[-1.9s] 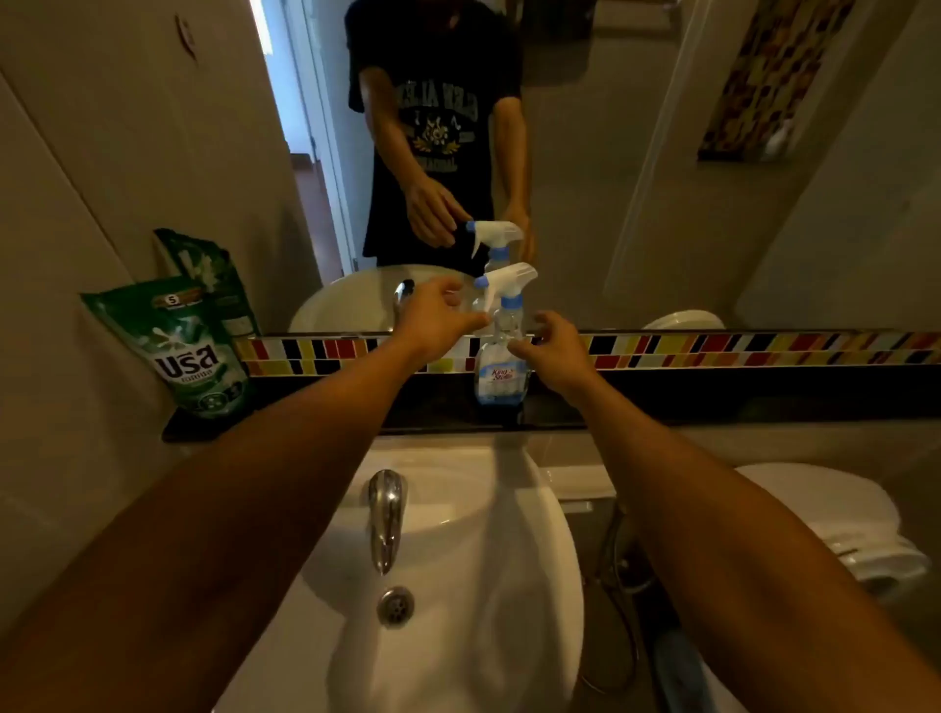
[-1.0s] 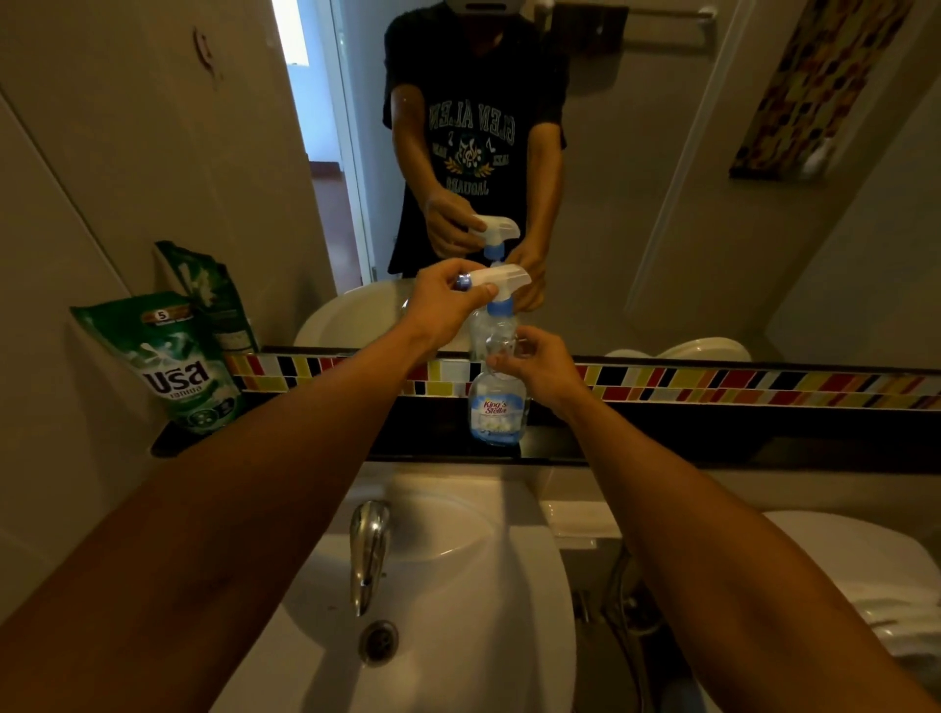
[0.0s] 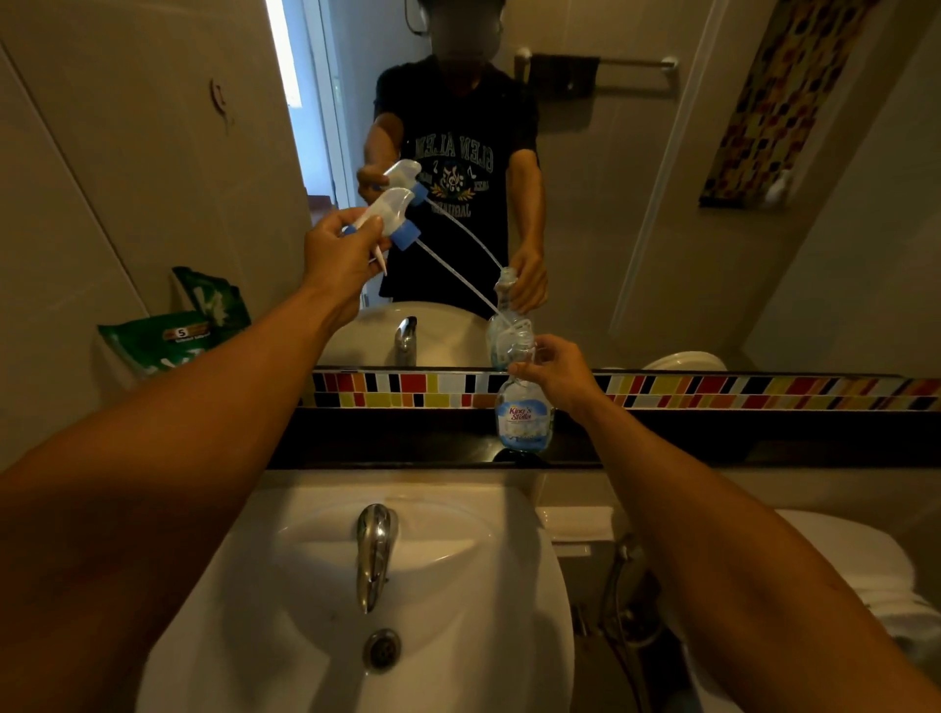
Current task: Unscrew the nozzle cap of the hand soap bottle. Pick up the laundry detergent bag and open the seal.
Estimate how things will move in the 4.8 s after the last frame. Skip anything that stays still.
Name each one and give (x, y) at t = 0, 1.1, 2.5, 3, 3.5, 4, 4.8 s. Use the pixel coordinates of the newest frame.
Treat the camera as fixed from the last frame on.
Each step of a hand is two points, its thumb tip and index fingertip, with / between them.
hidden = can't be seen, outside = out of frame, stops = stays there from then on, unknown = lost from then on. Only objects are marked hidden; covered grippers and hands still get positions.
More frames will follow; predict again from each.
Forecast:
white and blue spray nozzle: (388, 215) (330, 366) (368, 425) hidden hidden hidden hidden
clear bottle with blue label: (523, 403) (496, 409) (420, 401) (426, 397) stops
green laundry detergent pouch: (168, 350) (168, 350) (168, 350) (168, 350) (168, 350) (188, 378) (253, 352)
left hand: (380, 223)/(374, 216) (318, 382)/(325, 383) (335, 431)/(330, 422) (204, 420)/(205, 410) (132, 389)/(122, 373) (149, 400)/(155, 388) (214, 356)/(224, 359)
right hand: (512, 370)/(516, 351) (491, 377)/(498, 361) (420, 389)/(437, 348) (323, 393)/(326, 385) (238, 370)/(243, 358) (231, 371)/(222, 375) (298, 351)/(290, 349)

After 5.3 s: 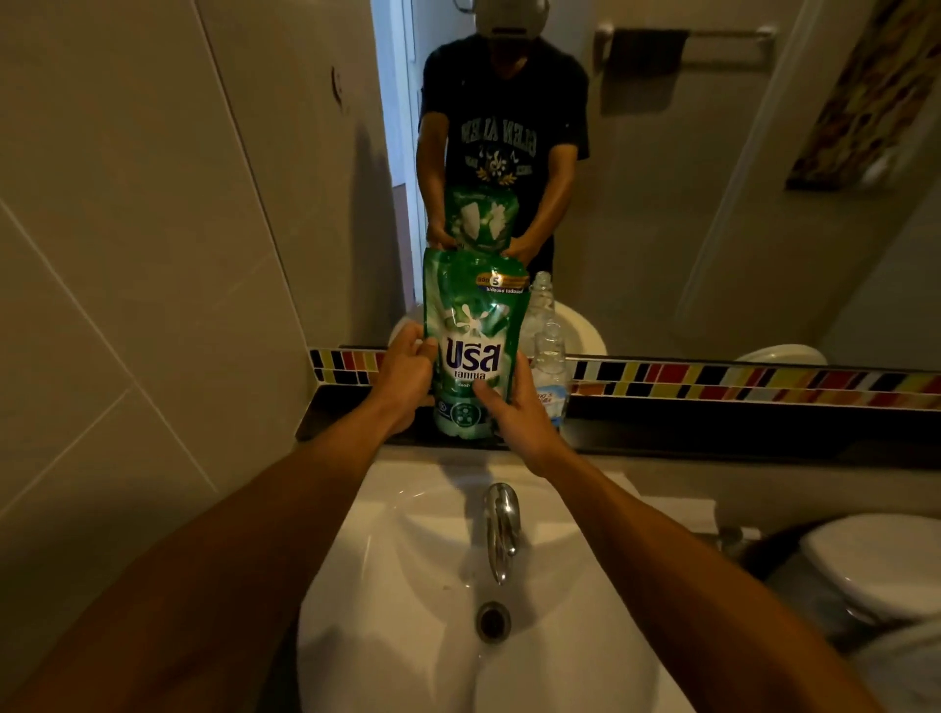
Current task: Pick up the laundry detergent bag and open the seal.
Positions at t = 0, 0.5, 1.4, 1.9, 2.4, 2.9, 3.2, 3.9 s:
green laundry detergent pouch: (473, 343) (495, 353) (498, 358) (490, 354) (489, 353) (489, 351) stops
left hand: (432, 342)/(443, 339) (459, 334)/(467, 322) (463, 334)/(473, 300) (461, 335)/(473, 295) (465, 331)/(478, 292) (466, 325)/(479, 286) stops
right hand: (475, 380)/(495, 343) (490, 396)/(522, 348) (489, 395)/(533, 345) (484, 390)/(524, 346) (484, 386)/(520, 346) (483, 385)/(521, 346) (483, 383)/(517, 345) (481, 378)/(515, 342)

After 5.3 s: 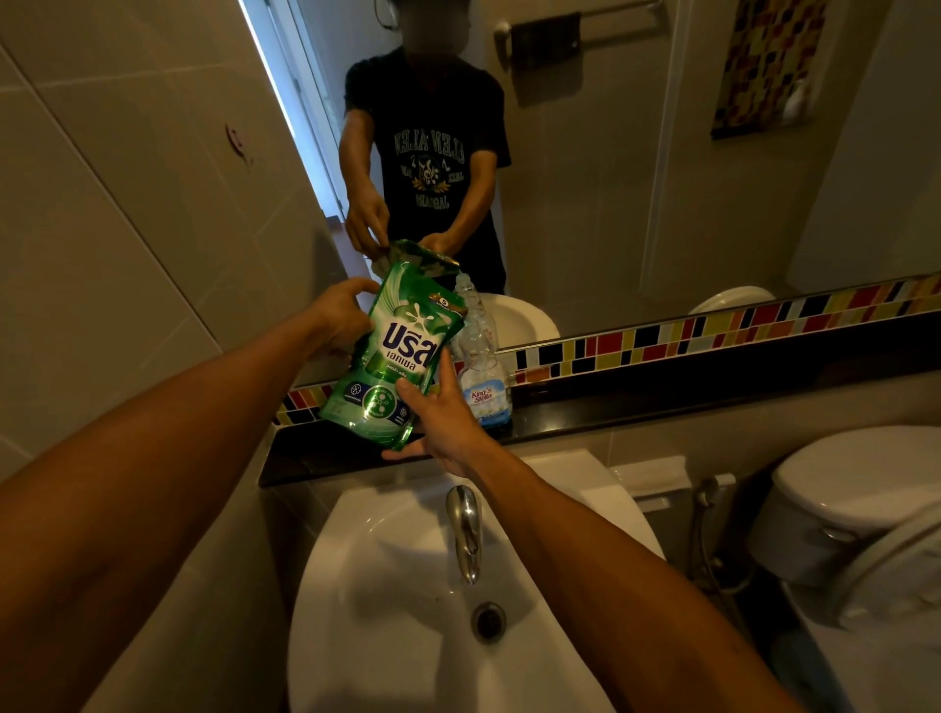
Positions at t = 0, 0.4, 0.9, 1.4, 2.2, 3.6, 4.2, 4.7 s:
green laundry detergent pouch: (398, 354) (398, 353) (397, 352) (397, 352) (396, 350) (395, 350) (418, 384) (410, 396)
left hand: (372, 332)/(378, 292) (370, 329)/(379, 289) (368, 329)/(379, 289) (374, 328)/(379, 289) (368, 326)/(379, 286) (371, 325)/(378, 285) (382, 374)/(387, 335) (377, 396)/(379, 386)
right hand: (393, 386)/(424, 343) (392, 385)/(423, 341) (391, 383)/(421, 339) (391, 382)/(421, 339) (391, 382)/(420, 340) (389, 382)/(415, 340) (421, 418)/(451, 362) (452, 399)/(445, 390)

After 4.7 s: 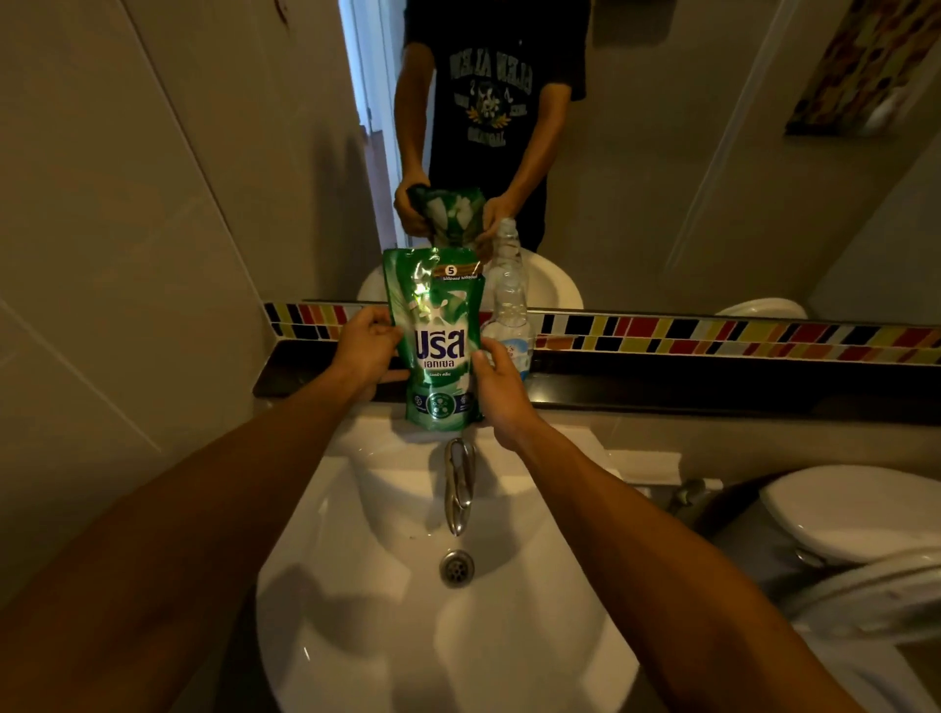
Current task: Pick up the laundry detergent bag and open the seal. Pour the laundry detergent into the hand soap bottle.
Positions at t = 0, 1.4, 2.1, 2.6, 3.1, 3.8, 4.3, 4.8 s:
white and blue spray nozzle: hidden (446, 362) (446, 362) (446, 362) (449, 358) (371, 291) (310, 227) (310, 232)
clear bottle with blue label: (509, 335) (509, 335) (509, 335) (509, 335) (506, 339) (548, 379) (547, 439) (524, 445)
green laundry detergent pouch: (437, 338) (290, 308) stops
left hand: (400, 331)/(403, 320) (255, 321)/(257, 316) (366, 379)/(350, 367) (444, 357)/(419, 348) (455, 358)/(442, 348) (383, 298)/(364, 283) (324, 241)/(301, 212) (319, 249)/(304, 213)
right hand: (477, 351)/(471, 339) (340, 318)/(333, 317) (421, 372)/(431, 353) (513, 335)/(538, 320) (505, 321)/(512, 299) (533, 333)/(543, 314) (515, 403)/(524, 369) (484, 408)/(500, 367)

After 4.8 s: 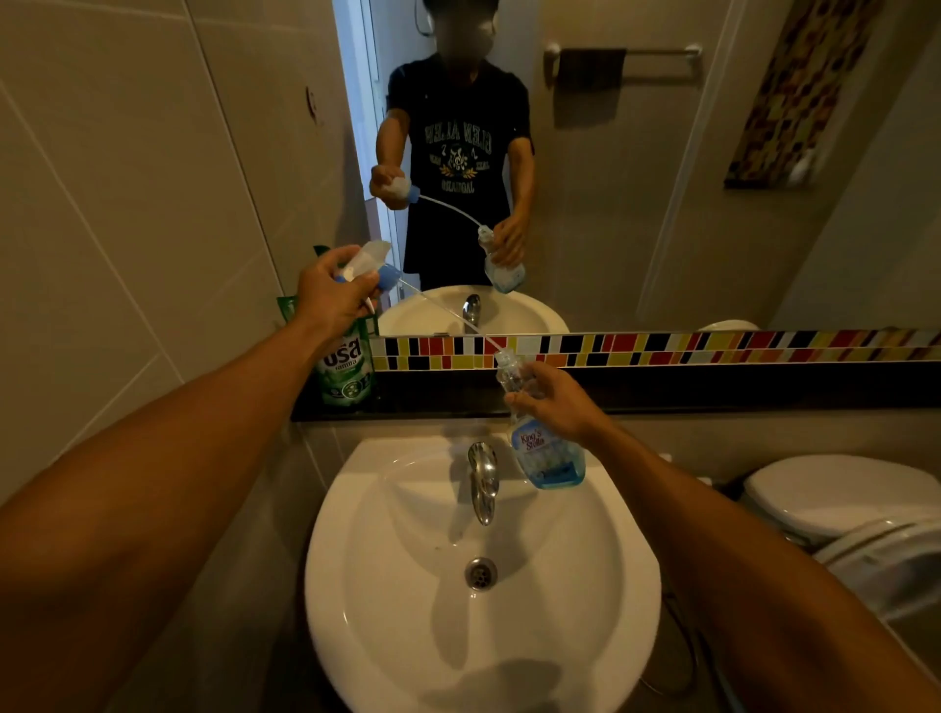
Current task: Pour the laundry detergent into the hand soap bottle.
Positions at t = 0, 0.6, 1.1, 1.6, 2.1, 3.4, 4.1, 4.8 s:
white and blue spray nozzle: (369, 266) (456, 294) (462, 296) (458, 287) (456, 282) (447, 261) stops
clear bottle with blue label: (540, 432) (512, 414) (513, 414) (508, 409) (507, 403) (494, 380) stops
left hand: (377, 277)/(363, 253) (459, 314)/(453, 278) (470, 314)/(459, 283) (467, 309)/(454, 276) (464, 303)/(453, 267) (463, 281)/(440, 249) stops
right hand: (508, 396)/(516, 367) (479, 370)/(485, 346) (476, 366)/(481, 345) (475, 359)/(473, 343) (470, 353)/(471, 339) (463, 328)/(464, 318) stops

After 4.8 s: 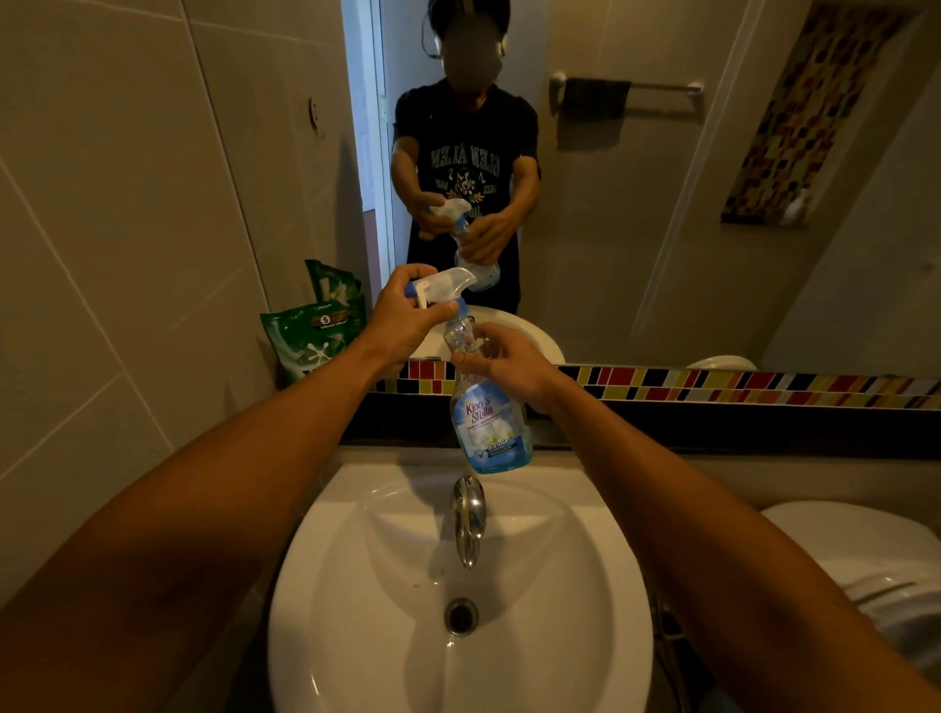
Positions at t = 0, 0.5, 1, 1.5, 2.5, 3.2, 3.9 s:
white and blue spray nozzle: (445, 287) (448, 288) (450, 292) (450, 292) (463, 305) (540, 327) (563, 321)
clear bottle with blue label: (487, 412) (488, 413) (490, 416) (488, 419) (489, 439) (533, 408) (560, 385)
left hand: (455, 308)/(436, 274) (459, 309)/(439, 275) (466, 307)/(442, 279) (471, 308)/(442, 280) (473, 329)/(460, 291) (489, 402)/(488, 388) (547, 399)/(550, 383)
right hand: (455, 355)/(456, 344) (458, 356)/(460, 346) (461, 359)/(462, 348) (459, 360)/(463, 349) (468, 379)/(462, 366) (529, 378)/(530, 362) (557, 363)/(557, 343)

